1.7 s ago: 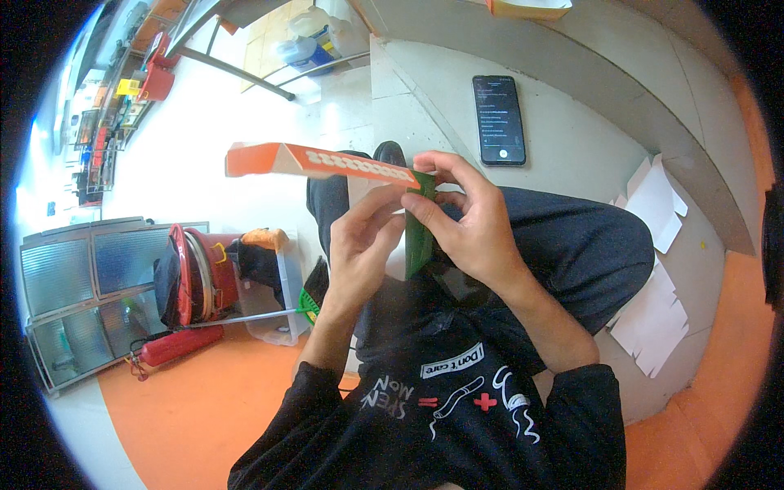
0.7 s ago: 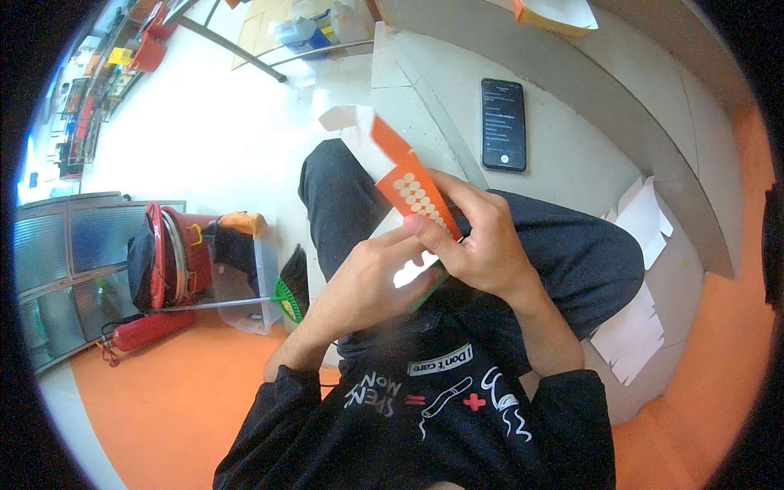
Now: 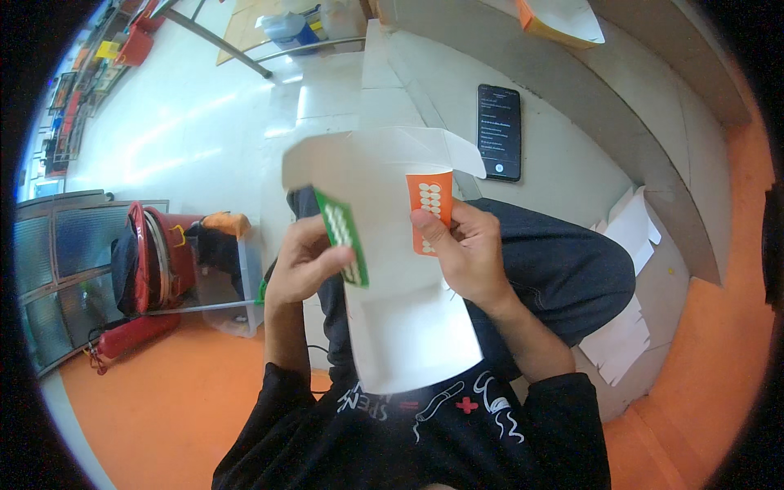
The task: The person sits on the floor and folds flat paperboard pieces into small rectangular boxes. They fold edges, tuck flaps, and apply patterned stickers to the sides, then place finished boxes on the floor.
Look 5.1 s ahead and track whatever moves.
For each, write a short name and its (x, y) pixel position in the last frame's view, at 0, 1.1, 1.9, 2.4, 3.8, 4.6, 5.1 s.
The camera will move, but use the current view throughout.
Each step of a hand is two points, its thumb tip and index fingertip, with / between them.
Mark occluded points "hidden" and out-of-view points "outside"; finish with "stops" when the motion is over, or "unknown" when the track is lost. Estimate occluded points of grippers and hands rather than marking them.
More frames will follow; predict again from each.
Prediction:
orange, green and yellow paperboard box: (392, 257) (372, 260) (367, 253) (366, 241) (313, 220) (359, 203) (366, 202)
left hand: (345, 253)/(354, 241) (336, 213)/(336, 240) (355, 246)/(340, 226) (393, 232)/(370, 236) (314, 182)/(302, 165) (362, 183)/(356, 168) (370, 179)/(367, 166)
right hand: (415, 213)/(405, 209) (384, 218)/(399, 237) (389, 218)/(397, 197) (385, 252)/(416, 182) (335, 183)/(335, 164) (396, 177)/(396, 152) (402, 171)/(409, 155)

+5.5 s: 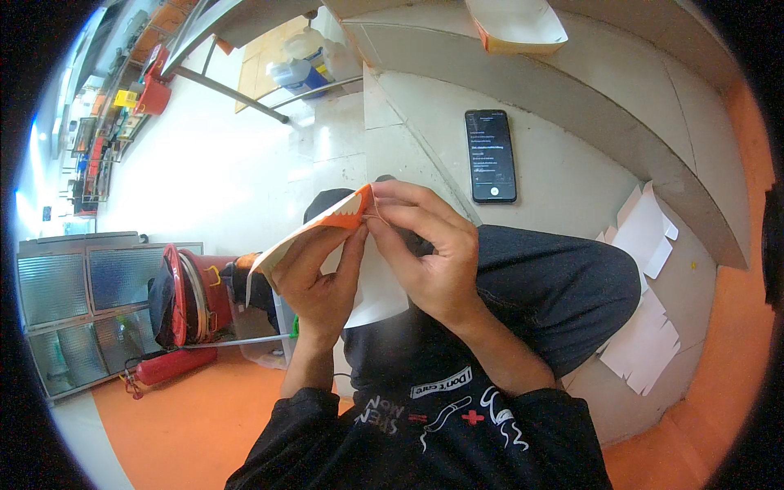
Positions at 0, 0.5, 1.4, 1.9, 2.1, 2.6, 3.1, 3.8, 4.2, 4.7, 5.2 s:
orange, green and yellow paperboard box: (349, 251) (347, 251) (339, 262) (347, 261) (344, 262) (344, 264) (348, 290) (365, 293) (369, 302) (303, 196) (375, 159)
left hand: (351, 233)/(348, 220) (350, 233)/(350, 217) (341, 242)/(336, 222) (315, 256)/(311, 239) (276, 232)/(242, 202) (290, 226)/(288, 202) (314, 269)/(311, 234) (296, 299)/(321, 251) (328, 282)/(326, 266) (246, 224)/(251, 222) (350, 217)/(276, 203)
right hand: (373, 223)/(374, 206) (375, 227)/(377, 208) (359, 257)/(360, 231) (365, 234)/(389, 194) (365, 239)/(383, 201) (365, 243)/(382, 201) (354, 261)/(357, 220) (353, 240)/(364, 224) (355, 240)/(360, 218) (406, 186)/(404, 186) (385, 204)/(384, 201)

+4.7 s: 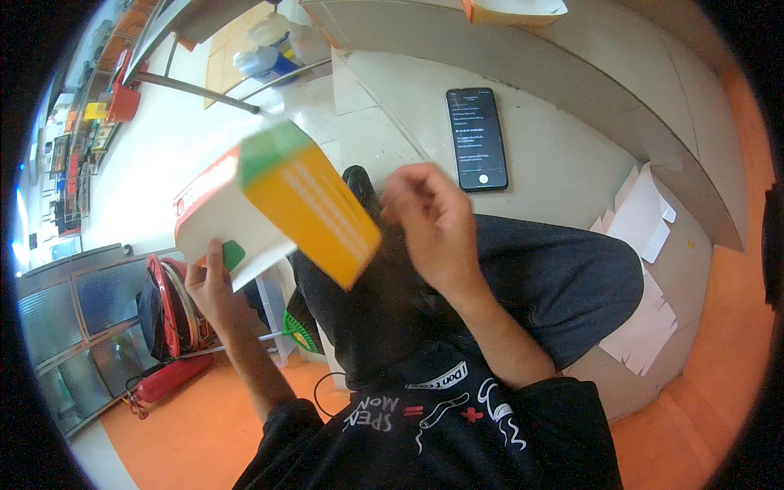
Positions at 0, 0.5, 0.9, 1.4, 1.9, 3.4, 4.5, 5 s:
orange, green and yellow paperboard box: (272, 202) (346, 156) (281, 178) (244, 236) (245, 253) (257, 256) (253, 265) (246, 261)
left hand: (215, 242)/(220, 238) (324, 226)/(241, 217) (326, 239)/(315, 233) (338, 258)/(343, 246) (334, 266)/(340, 252) (329, 258)/(336, 250) (324, 265)/(328, 251) (317, 262)/(325, 254)
right hand: (383, 187)/(382, 185) (362, 207)/(361, 201) (353, 229)/(359, 216) (348, 249)/(343, 224) (347, 258)/(339, 239) (346, 262)/(347, 253) (342, 264)/(339, 252) (335, 268)/(335, 228)

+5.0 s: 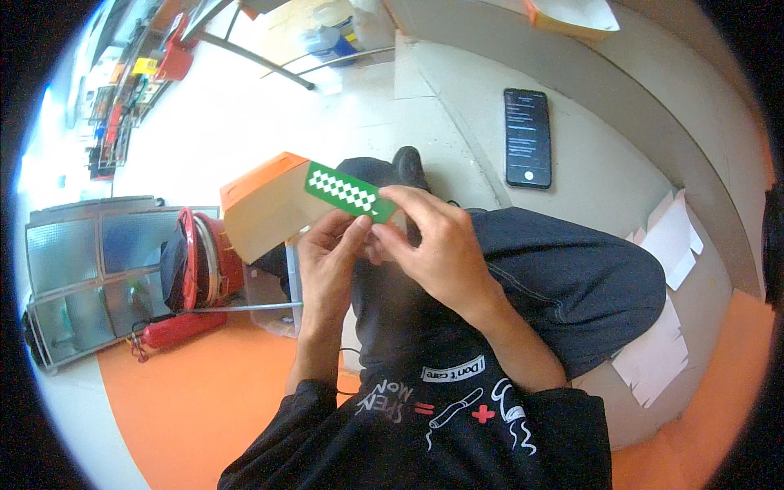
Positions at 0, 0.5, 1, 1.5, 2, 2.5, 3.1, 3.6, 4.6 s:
orange, green and yellow paperboard box: (294, 206) (289, 208) (306, 214) (345, 266) (400, 298) (400, 292) (406, 291) (401, 267) (430, 230)
left hand: (363, 220)/(371, 216) (360, 221)/(364, 217) (366, 219)/(361, 230) (353, 267)/(336, 218) (388, 207)/(398, 211) (393, 197)/(406, 196) (416, 206)/(401, 219) (373, 176)/(366, 191) (392, 164)/(391, 151)
right hand: (380, 227)/(388, 189) (377, 241)/(381, 204) (388, 224)/(396, 175) (399, 242)/(384, 206) (453, 174)/(458, 202) (425, 180)/(439, 206) (425, 169)/(444, 202) (435, 165)/(425, 188) (494, 178)/(513, 122)

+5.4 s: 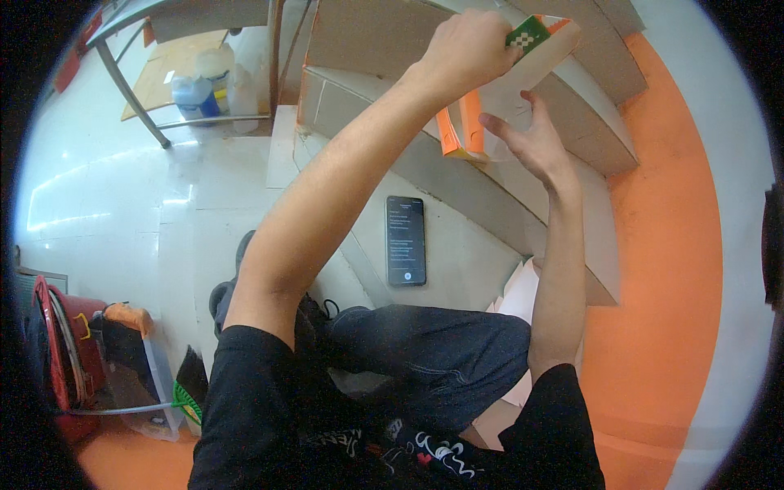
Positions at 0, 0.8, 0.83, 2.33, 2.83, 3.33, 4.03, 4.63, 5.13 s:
orange, green and yellow paperboard box: (508, 88) (500, 89) (501, 90) (511, 121) stops
flat white-backed paperboard box blank: (519, 294) (519, 294) (519, 294) (506, 308) (542, 313) (582, 216) (404, 104) (435, 145) (408, 141)
left hand: (511, 50)/(498, 45) (483, 64)/(475, 51) (483, 64)/(475, 50) (509, 58)/(498, 45) (401, 186)/(396, 175) (501, 326)/(496, 231) (421, 186)/(394, 162) (462, 308)/(436, 206) (422, 234)/(404, 245)
right hand: (483, 119)/(526, 96) (459, 129)/(495, 118) (458, 128)/(494, 117) (525, 342)/(525, 342) (563, 351)/(564, 353) (644, 290)/(644, 284) (417, 226)/(394, 190) (474, 216)/(447, 212) (436, 284)/(414, 249)

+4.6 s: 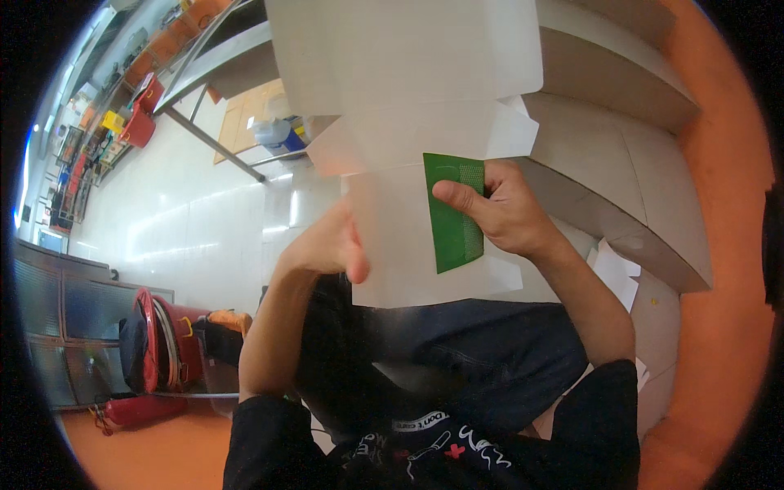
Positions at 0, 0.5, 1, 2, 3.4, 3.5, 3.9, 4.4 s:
flat white-backed paperboard box blank: (419, 135) (387, 142) (370, 149) (281, 225) (318, 275) (318, 285) (343, 286) (346, 276)
left hand: (387, 265)/(413, 187) (381, 210)/(396, 226) (350, 218)/(359, 234) (324, 317)/(341, 286) (342, 410)/(344, 402) (349, 412)/(352, 402) (296, 407)/(333, 369) (310, 295)/(325, 303)
right hand: (433, 186)/(425, 190) (405, 254)/(400, 228) (389, 247)/(400, 213) (376, 254)/(363, 229) (383, 237)/(328, 259) (374, 241)/(337, 263) (352, 277)/(350, 292) (349, 283)/(361, 303)

